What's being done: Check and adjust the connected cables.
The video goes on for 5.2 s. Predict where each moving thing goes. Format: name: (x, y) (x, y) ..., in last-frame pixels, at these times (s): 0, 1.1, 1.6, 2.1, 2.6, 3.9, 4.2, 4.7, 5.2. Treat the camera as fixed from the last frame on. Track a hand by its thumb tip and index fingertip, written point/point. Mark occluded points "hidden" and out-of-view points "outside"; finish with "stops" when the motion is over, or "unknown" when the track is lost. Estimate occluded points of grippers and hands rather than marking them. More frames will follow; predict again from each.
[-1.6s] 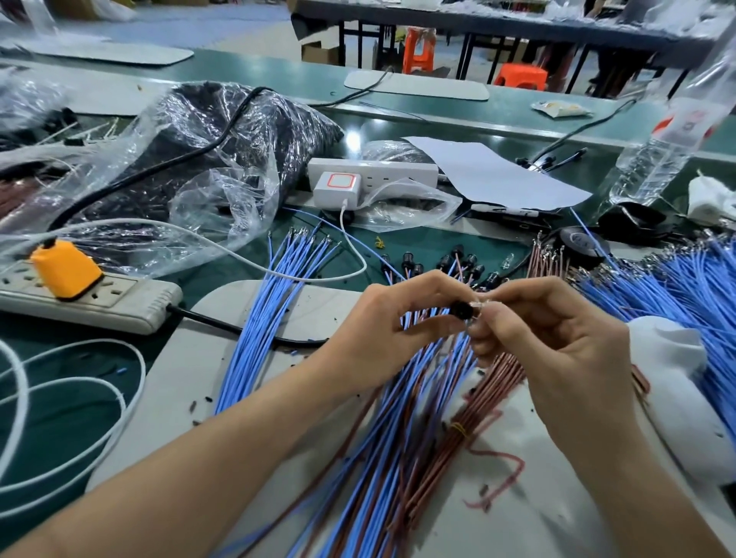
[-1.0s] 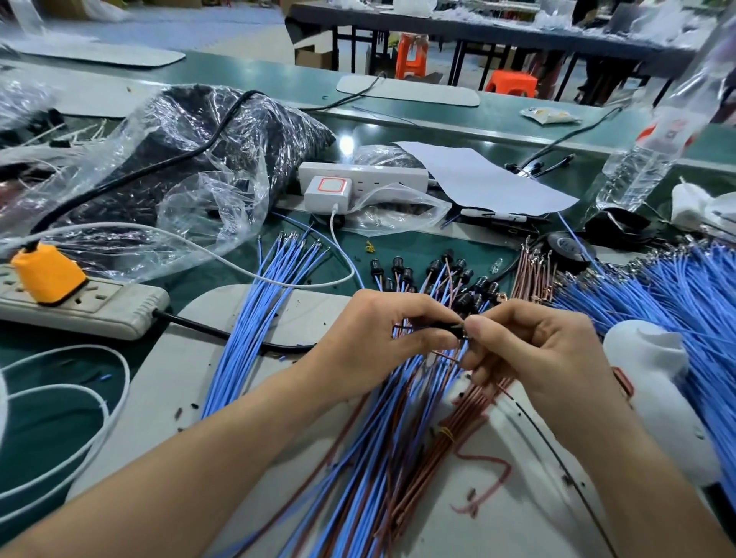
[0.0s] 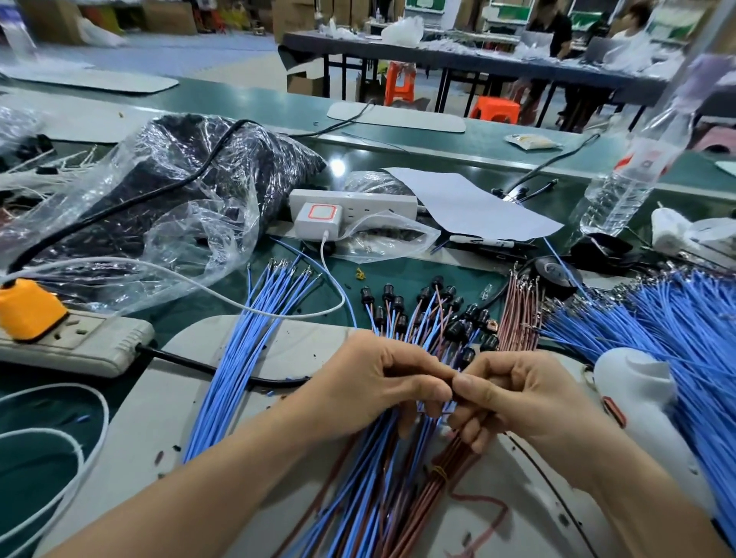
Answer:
black lamp socket with blue and brown wires: (453, 382) (458, 350) (456, 312) (478, 252) (440, 298) hidden hidden hidden hidden
small tied bundle of blue wires: (241, 351) (241, 351) (241, 351) (241, 351) (241, 351) (302, 406) (356, 418) (320, 437) (194, 430)
single blue wire: hidden hidden hidden hidden hidden (422, 329) (475, 333) (408, 365) (333, 321)
left hand: (450, 386)/(461, 375) (458, 356)/(476, 327) (460, 317)/(474, 285) (180, 487)/(217, 494) (230, 251)/(242, 244) (353, 240)/(332, 289) (408, 355)/(401, 380) (289, 409)/(339, 436) (174, 410)/(197, 439)
right hand: (451, 389)/(450, 404) (480, 326)/(410, 347) (472, 276)/(421, 316) (492, 221)/(473, 250) (426, 298)/(426, 288) (425, 307)/(429, 321) (476, 312)/(451, 330) (410, 340)/(376, 359) (320, 315)/(288, 345)

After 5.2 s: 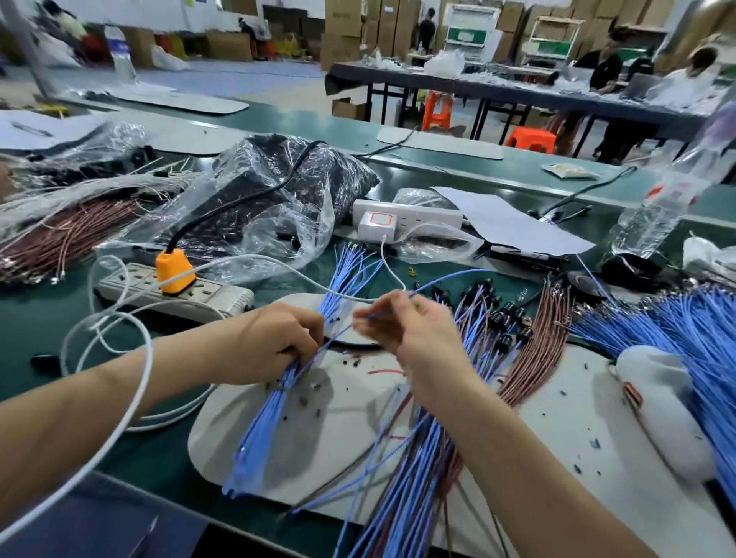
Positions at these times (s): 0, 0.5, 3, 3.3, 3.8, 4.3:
small tied bundle of blue wires: (293, 368) (312, 310) stops
small black lamp socket: hidden hidden (439, 321) (444, 320) (562, 307) (457, 315)
single blue wire: (405, 295) (498, 288) (524, 346) (544, 355) (466, 247) (361, 258)
left hand: (279, 352)/(295, 375) (423, 296)/(420, 294) (443, 327)/(442, 308) (450, 329)/(432, 323) (336, 246)/(346, 226) (444, 321)/(451, 308)
right hand: (393, 291)/(372, 308) (551, 267)/(514, 270) (486, 306)/(465, 295) (453, 309)/(441, 301) (577, 298)/(596, 308) (460, 312)/(463, 302)

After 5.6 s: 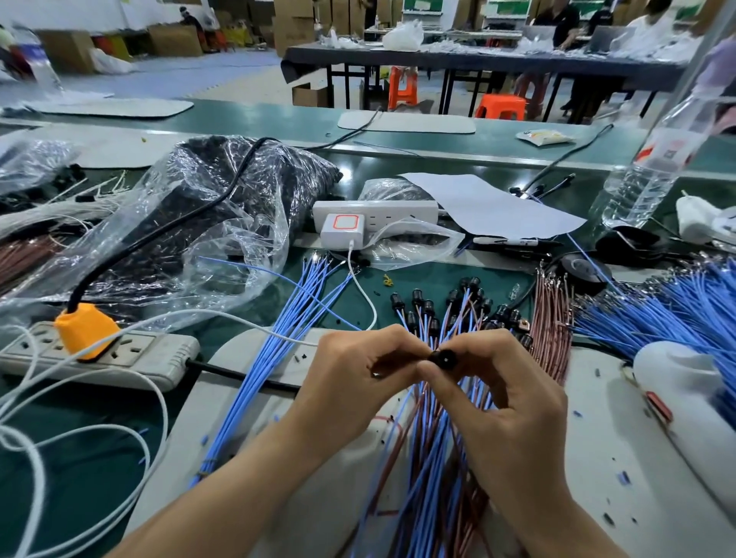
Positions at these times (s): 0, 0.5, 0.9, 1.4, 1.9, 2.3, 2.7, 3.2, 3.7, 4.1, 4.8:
small black lamp socket: (443, 359) (442, 362) (445, 367) (443, 361) (446, 365) (448, 363) (451, 365) (449, 360) (443, 374) (429, 351) (423, 341)
single blue wire: (308, 295) (308, 297) (305, 297) (308, 295) (316, 303) (296, 324) (288, 337) (294, 337) (291, 337) (282, 339) (272, 336)
left hand: (434, 360)/(430, 349) (438, 369)/(422, 366) (441, 369)/(424, 372) (426, 367)/(429, 356) (426, 379)/(422, 371) (428, 370)/(428, 369) (433, 371)/(426, 374) (432, 368)/(427, 371) (421, 360)/(435, 359) (436, 356)/(441, 345) (428, 353)/(436, 330)
right hand: (420, 363)/(438, 355) (422, 364)/(439, 354) (430, 365)/(445, 360) (426, 366)/(431, 351) (426, 374)/(425, 361) (431, 369)/(422, 348) (431, 369)/(421, 350) (429, 368)/(423, 347) (423, 372)/(432, 355) (465, 326)/(469, 329) (552, 337)/(551, 357)

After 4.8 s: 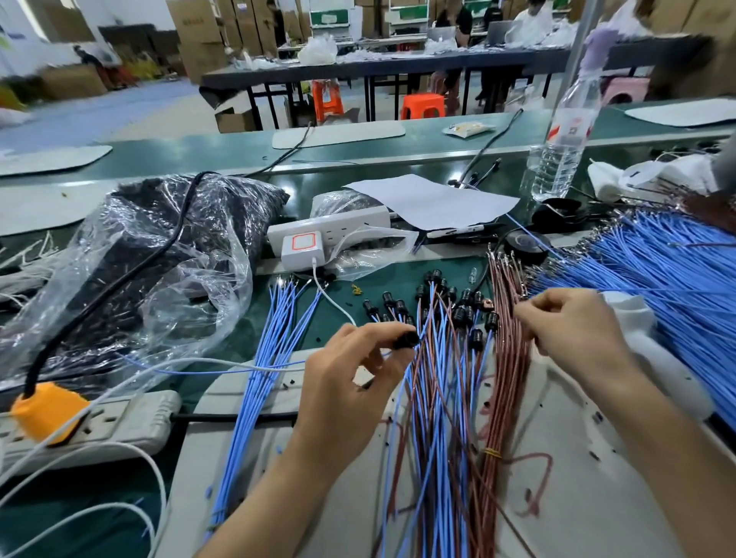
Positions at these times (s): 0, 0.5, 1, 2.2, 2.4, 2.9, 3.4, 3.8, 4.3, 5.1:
small black lamp socket: (405, 339) (429, 353) (446, 380) (408, 348) (409, 350) (413, 356) (418, 358) (421, 357) (428, 355) (406, 340)
single blue wire: (259, 369) (290, 365) (297, 366) (275, 368) (272, 367) (264, 367) (274, 361) (283, 355) (285, 354) (259, 369)
single brown wire: (523, 334) (493, 371) (501, 360) (543, 265) (574, 277) (565, 303) (562, 317) (577, 297) (557, 322) (510, 292)
left hand: (411, 349)/(414, 326) (434, 355)/(436, 342) (450, 385)/(460, 376) (412, 355)/(423, 347) (413, 358)/(430, 348) (405, 366)/(434, 352) (413, 363)/(433, 353) (416, 356)/(443, 344) (428, 357)/(443, 340) (409, 352)/(413, 332)
right hand: (514, 309)/(517, 326) (462, 337)/(453, 351) (486, 306)/(471, 331) (487, 294)/(454, 316) (490, 300)/(458, 323) (489, 300)/(456, 325) (467, 305)/(436, 327) (471, 302)/(443, 337) (435, 326)/(404, 332) (408, 379)/(408, 358)

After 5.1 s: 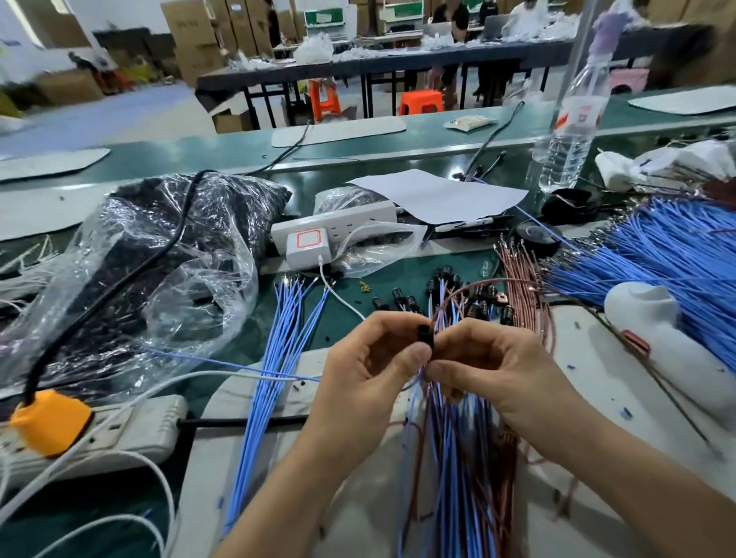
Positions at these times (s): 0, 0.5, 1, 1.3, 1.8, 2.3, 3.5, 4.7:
small black lamp socket: (424, 337) (319, 301) (361, 306) (442, 351) (447, 351) (449, 352) (447, 350) (448, 356)
single blue wire: (270, 372) (241, 381) (258, 381) (290, 375) (292, 375) (292, 373) (287, 377) (285, 378)
single brown wire: (535, 284) (402, 408) (410, 391) (471, 472) (465, 467) (475, 478) (481, 482) (484, 489)
left hand: (428, 351)/(431, 329) (321, 302)/(326, 278) (363, 309)/(367, 288) (443, 353)/(445, 326) (454, 357)/(450, 332) (447, 358)/(450, 335) (446, 357)/(448, 338) (452, 359)/(453, 339)
right hand: (428, 378)/(426, 357) (399, 461)/(397, 465) (407, 427)/(413, 421) (421, 367)/(427, 364) (432, 366)/(433, 351) (434, 361)/(436, 338) (437, 354)/(438, 353) (431, 362)/(436, 364)

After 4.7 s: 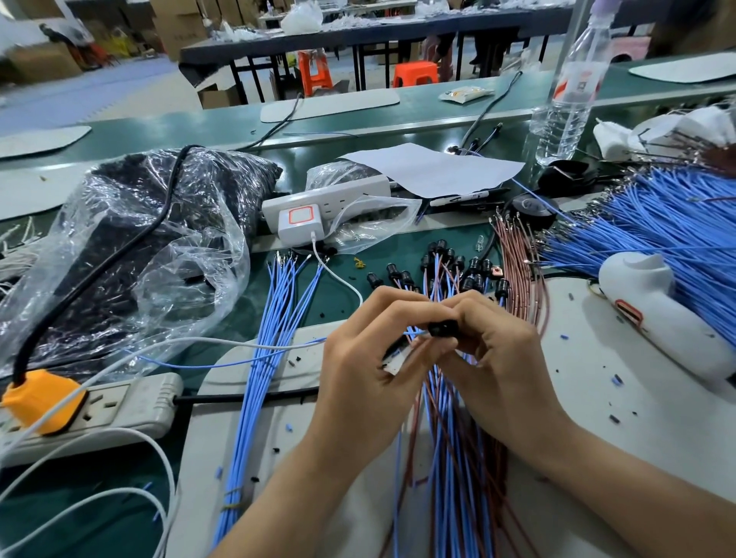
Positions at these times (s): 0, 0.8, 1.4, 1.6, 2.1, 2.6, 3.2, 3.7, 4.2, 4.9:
small black lamp socket: (443, 328) (375, 285) (351, 275) (353, 278) (388, 295) (420, 324) (437, 330) (449, 327) stops
single blue wire: (278, 352) (236, 345) (222, 342) (227, 340) (248, 336) (266, 335) (290, 341) stops
single brown wire: (477, 454) (412, 401) (388, 379) (394, 381) (407, 401) (418, 417) (418, 422) (415, 428) (415, 441) (413, 433)
tiny clear bulb: hidden hidden hidden hidden (382, 231) (448, 310) (453, 320) (456, 307) (447, 314) (451, 307)
left hand: (446, 330)/(448, 310) (386, 296)/(387, 273) (364, 285)/(365, 266) (364, 285)/(368, 265) (396, 312)/(403, 293) (420, 339)/(433, 312) (444, 341)/(449, 312) (441, 340)/(443, 325) (438, 345)/(443, 325) (437, 340)/(450, 325)
right hand: (425, 334)/(431, 336) (378, 217)/(365, 222) (343, 234)/(338, 227) (344, 231)/(344, 224) (374, 237)/(367, 226) (440, 326)/(452, 307) (452, 325)/(447, 320) (449, 330)/(448, 311) (438, 333)/(443, 317) (437, 336)/(447, 317)

